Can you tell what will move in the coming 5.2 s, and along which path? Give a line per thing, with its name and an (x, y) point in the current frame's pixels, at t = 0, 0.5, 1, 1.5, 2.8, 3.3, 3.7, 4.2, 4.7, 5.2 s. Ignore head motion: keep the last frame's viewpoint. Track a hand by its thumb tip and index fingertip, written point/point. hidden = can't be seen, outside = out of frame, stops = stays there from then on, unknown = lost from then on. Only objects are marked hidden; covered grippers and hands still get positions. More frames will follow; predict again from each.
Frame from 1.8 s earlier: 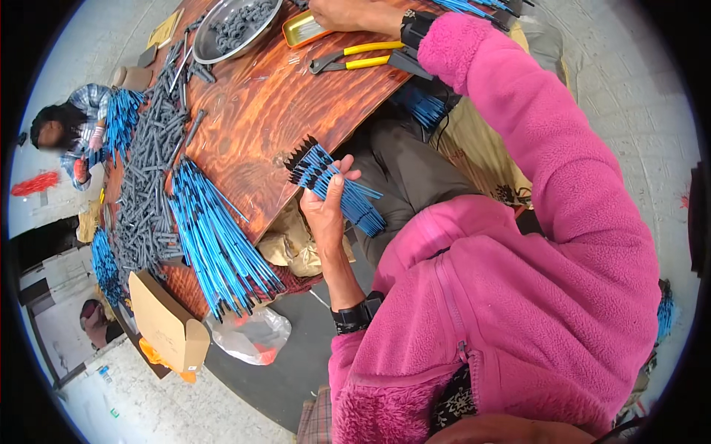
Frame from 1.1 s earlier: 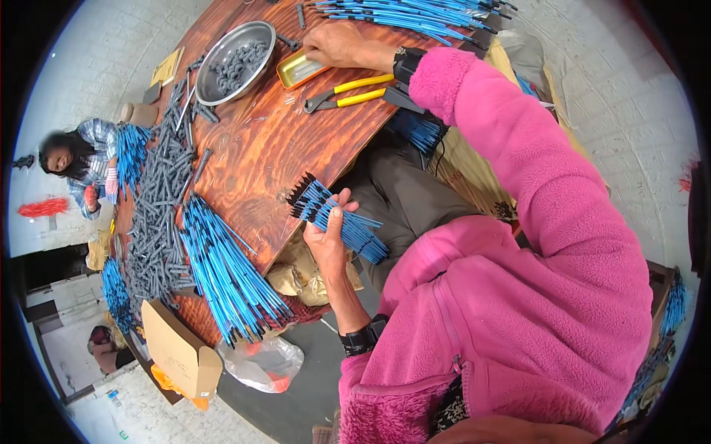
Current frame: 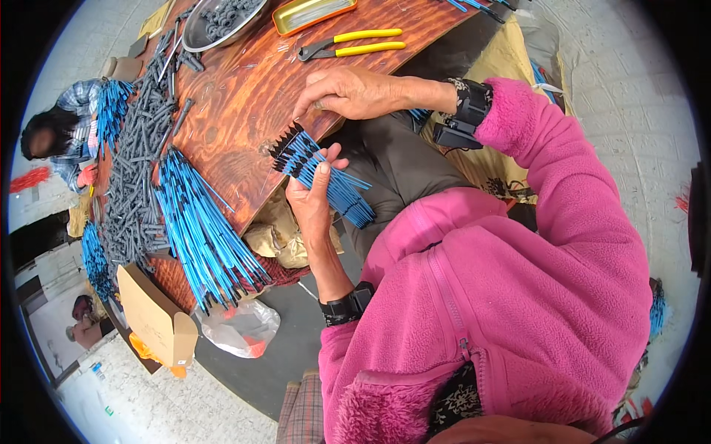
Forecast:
right hand: (324, 106)/(301, 114) (318, 110)/(298, 116) (313, 112)/(293, 116) (312, 123)/(297, 118) (300, 124)/(288, 128) (294, 132)/(283, 132) (291, 135)/(280, 134) (292, 139)/(275, 138) (287, 147)/(272, 143) (286, 150)/(271, 146)

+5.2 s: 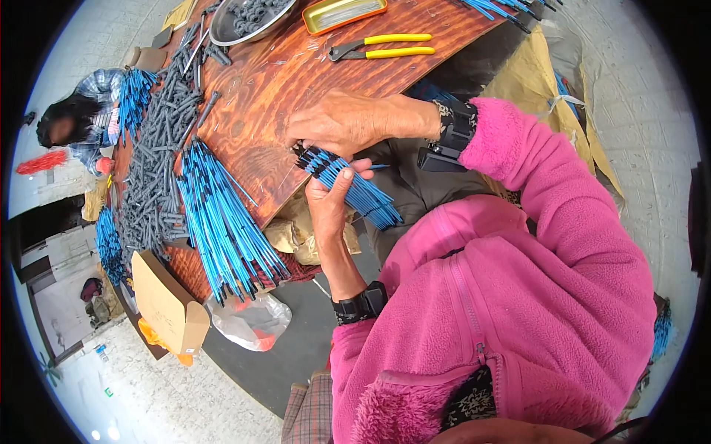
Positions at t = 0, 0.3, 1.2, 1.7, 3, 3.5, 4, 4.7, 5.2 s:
bundle of blue umbrella ribs with black tips: (347, 185) (345, 178) (330, 214) (341, 227) (337, 241) (337, 242) (346, 238) (333, 253) (375, 253)
left hand: (349, 167)/(347, 156) (348, 168)/(348, 156) (325, 211)/(318, 197) (325, 232)/(320, 214) (278, 271)/(308, 231) (302, 244)/(318, 238) (322, 245)/(325, 232) (329, 281)/(324, 268) (414, 303)/(404, 293)
right hand: (314, 148)/(298, 142) (332, 128)/(323, 120) (337, 220)/(310, 207) (361, 256)/(346, 238) (362, 264)/(342, 253) (365, 262)/(349, 246) (376, 263)/(357, 250) (373, 247)/(356, 234) (398, 226)/(370, 207)

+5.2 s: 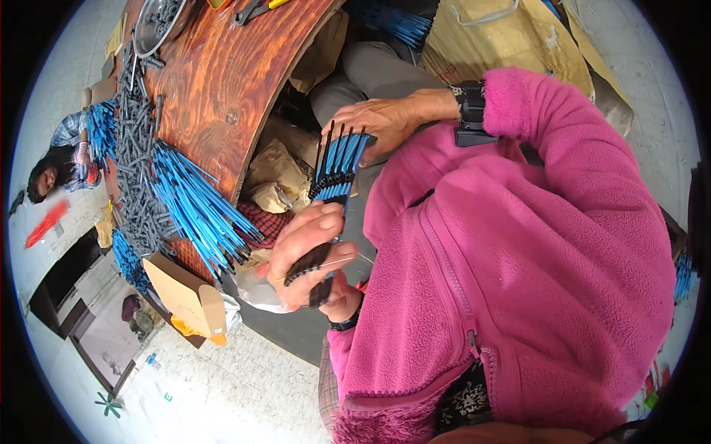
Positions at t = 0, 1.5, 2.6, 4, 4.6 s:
bundle of blue umbrella ribs with black tips: (329, 202) (370, 197) (339, 159) (291, 127) (268, 117)
thin metal wire: (331, 263) (396, 229) (344, 187) hidden hidden
left hand: (352, 258)/(342, 247) (406, 249)/(405, 221) (363, 201)/(359, 187) (288, 140)/(289, 131) (274, 128)/(275, 117)
right hand: (366, 165)/(330, 152) (343, 175)/(348, 192) (319, 159)/(327, 173) (303, 89)/(308, 95) (305, 147)/(266, 118)

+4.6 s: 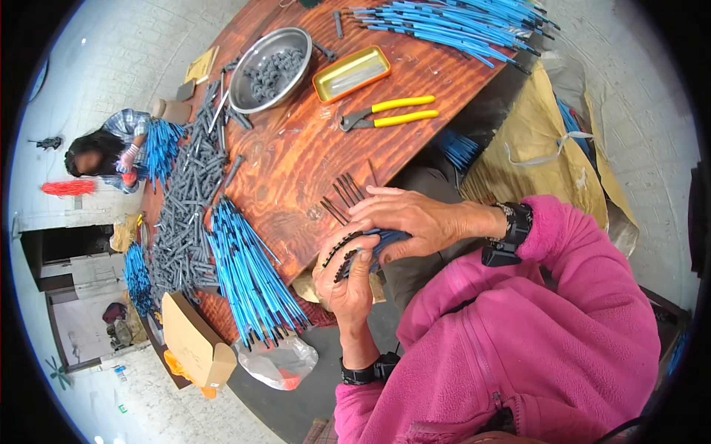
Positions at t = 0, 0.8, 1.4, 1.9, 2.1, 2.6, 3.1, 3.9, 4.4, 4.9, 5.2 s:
thin metal wire: hidden (333, 200) (326, 191) (301, 228) (291, 243) (283, 232) hidden hidden hidden hidden hidden
left hand: (369, 247)/(371, 237) (346, 217)/(352, 211) (340, 208)/(344, 198) (343, 212)/(331, 184) (341, 210)/(322, 182) (354, 202)/(257, 197) (343, 207)/(243, 230) (382, 229)/(324, 179) (373, 219)/(359, 189) (373, 219)/(364, 198) (372, 221)/(364, 200)
right hand: (384, 266)/(356, 232) (355, 247)/(329, 218) (348, 241)/(328, 209) (345, 234)/(333, 214) (343, 234)/(332, 215) (342, 230)/(327, 210) (342, 231)/(329, 209) (345, 237)/(338, 221) (352, 235)/(339, 224) stops

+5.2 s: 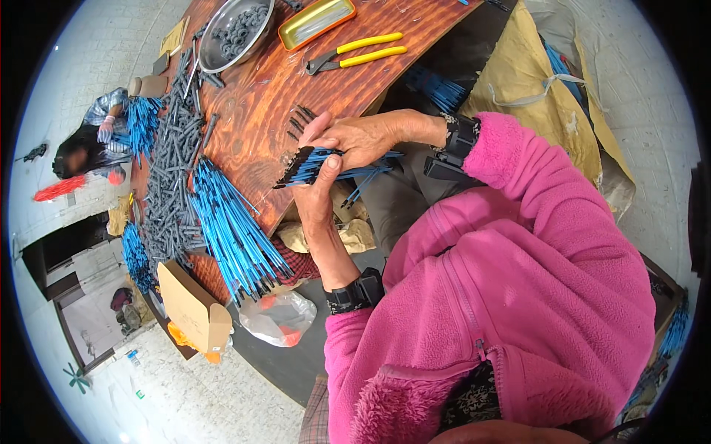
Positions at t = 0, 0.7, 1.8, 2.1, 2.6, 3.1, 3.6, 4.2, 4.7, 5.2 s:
left hand: (340, 159)/(334, 140) (330, 150)/(326, 135) (320, 148)/(319, 133) stops
right hand: (329, 174)/(310, 166) (326, 170)/(311, 152) (340, 153)/(340, 138) stops

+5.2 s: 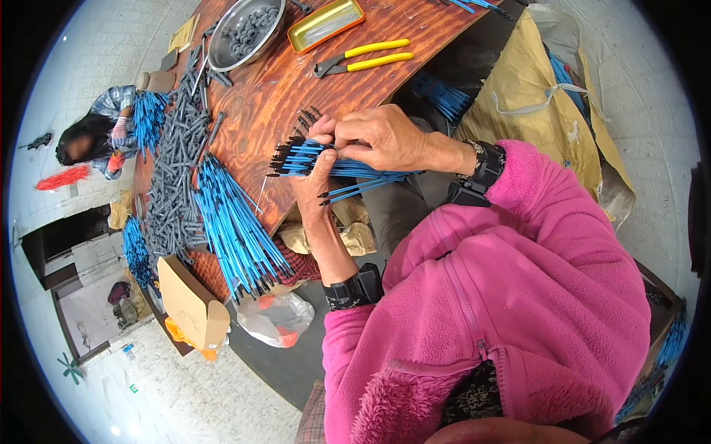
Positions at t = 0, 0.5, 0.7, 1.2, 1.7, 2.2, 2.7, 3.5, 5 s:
thin metal wire: (263, 189) (263, 191) (262, 192) hidden hidden hidden hidden (276, 163) (285, 148)
left hand: (333, 152)/(327, 138) (332, 151)/(328, 141) (331, 151)/(327, 142) (331, 152)/(327, 141) (331, 149)/(328, 141) (329, 148)/(321, 137) (331, 144)/(313, 126) (332, 146)/(317, 129) (341, 146)/(339, 137)
right hand: (343, 153)/(347, 144) (344, 155)/(347, 144) (345, 156)/(348, 144) (343, 154)/(343, 144) (344, 154)/(347, 142) (320, 139)/(320, 125) (294, 146)/(290, 136) (308, 124)/(306, 116) (305, 108)/(299, 117)

